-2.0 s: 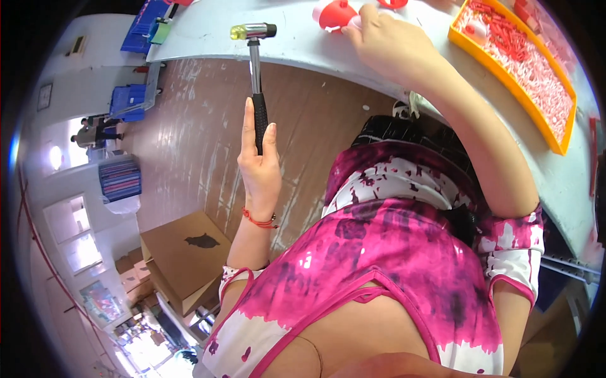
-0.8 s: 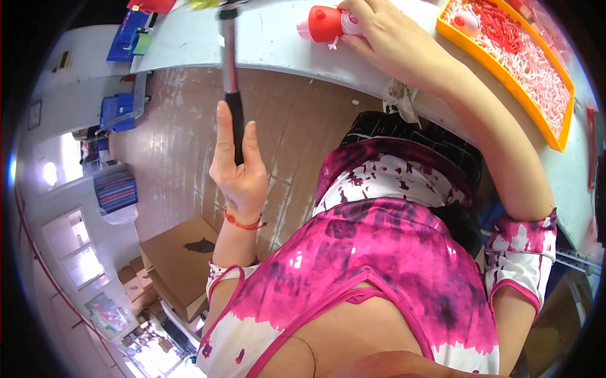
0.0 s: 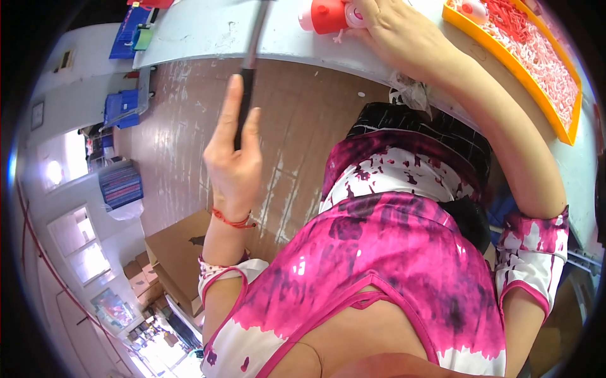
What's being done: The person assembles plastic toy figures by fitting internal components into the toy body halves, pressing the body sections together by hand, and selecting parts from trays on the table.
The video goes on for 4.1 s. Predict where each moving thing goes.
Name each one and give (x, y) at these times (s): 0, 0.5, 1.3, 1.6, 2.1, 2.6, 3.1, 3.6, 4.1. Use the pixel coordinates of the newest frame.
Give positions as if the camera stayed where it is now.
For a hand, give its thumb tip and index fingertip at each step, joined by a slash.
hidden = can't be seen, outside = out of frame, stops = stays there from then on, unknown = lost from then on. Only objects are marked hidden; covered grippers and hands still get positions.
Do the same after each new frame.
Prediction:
small mallet with black grip: (248, 68) (190, 92) (274, 68) (210, 48) (268, 26) stops
pink pig figure in red dress: (338, 15) (327, 13) (325, 4) (328, 5) (391, 23) (419, 121) (388, 186) (387, 189) (392, 114)
left hand: (254, 114)/(235, 79) (234, 134)/(198, 116) (280, 119)/(261, 88) (223, 87)/(195, 64) (285, 27)/outside (395, 146)/(407, 82) (377, 200)/(383, 168) (376, 202)/(380, 174) (379, 157)/(366, 121)
right hand: (357, 24)/(360, 3) (345, 11)/(366, 3) (343, 16)/(364, 16) (339, 16)/(346, 12) (415, 11)/(400, 32) (432, 145)/(424, 92) (398, 197)/(396, 175) (398, 199)/(395, 182) (423, 159)/(467, 62)

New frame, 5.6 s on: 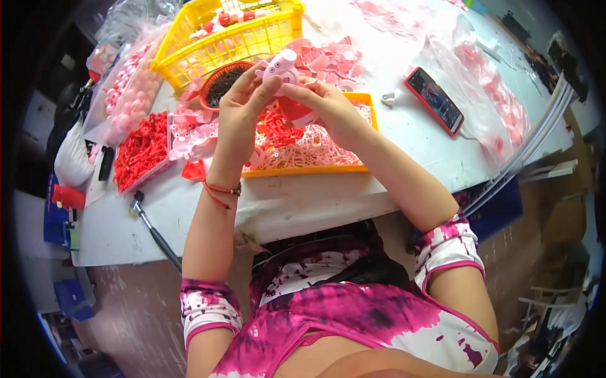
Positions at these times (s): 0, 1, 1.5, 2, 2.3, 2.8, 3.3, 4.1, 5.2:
pink pig figure in red dress: (289, 89) (305, 89) (311, 64) (263, 3) outside (186, 32) stops
left hand: (269, 78)/(271, 65) (253, 79)/(269, 67) (241, 85)/(255, 76) (245, 86)/(257, 77) (256, 84)/(266, 77) (259, 87)/(266, 77) (290, 105)/(290, 87) (318, 133)/(325, 117) (317, 136)/(325, 119)
right hand: (289, 86)/(281, 91) (287, 102)/(285, 82) (293, 59)/(287, 65) outside/(171, 41) outside/(165, 26) (153, 295)/(138, 296) outside/(164, 329) (162, 357)/(136, 333) (376, 235)/(312, 255)

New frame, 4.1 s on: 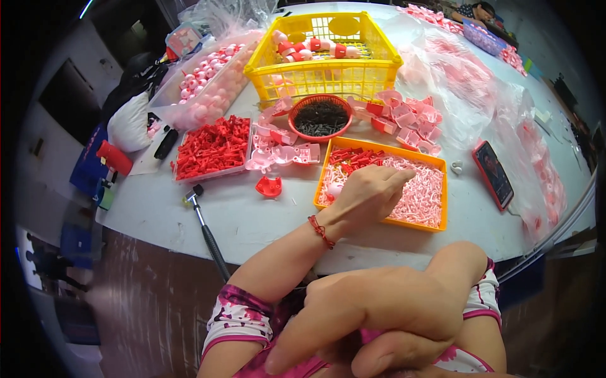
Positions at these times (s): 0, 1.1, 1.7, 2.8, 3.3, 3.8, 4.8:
left hand: (398, 186)/(409, 174) (397, 189)/(409, 176) (398, 188)/(414, 174) (395, 190)/(412, 176) (391, 190)/(404, 177) (396, 169)/(405, 158) (364, 137)/(368, 129)
right hand: (361, 373)/(275, 355) (478, 283)/(422, 294) (533, 315)/(503, 317) (544, 294)/(520, 292) (567, 288)/(558, 287) (572, 291)/(542, 275) (419, 141)/(421, 136)

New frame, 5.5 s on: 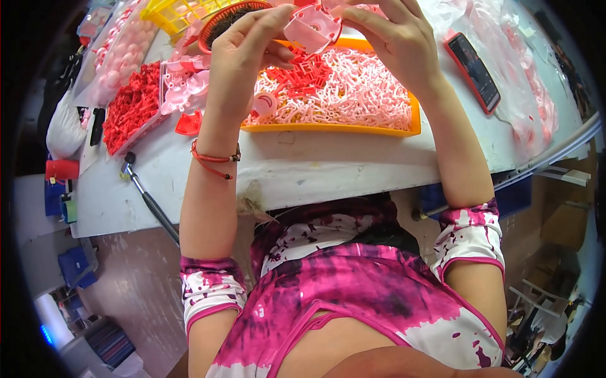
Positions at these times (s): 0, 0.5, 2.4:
pink toy body half shell: (313, 27) (319, 31) (328, 28)
left hand: (277, 18)/(291, 12) (304, 38)/(302, 32) outside
right hand: (350, 18)/(351, 11) (354, 12)/outside (341, 28)/(338, 26)

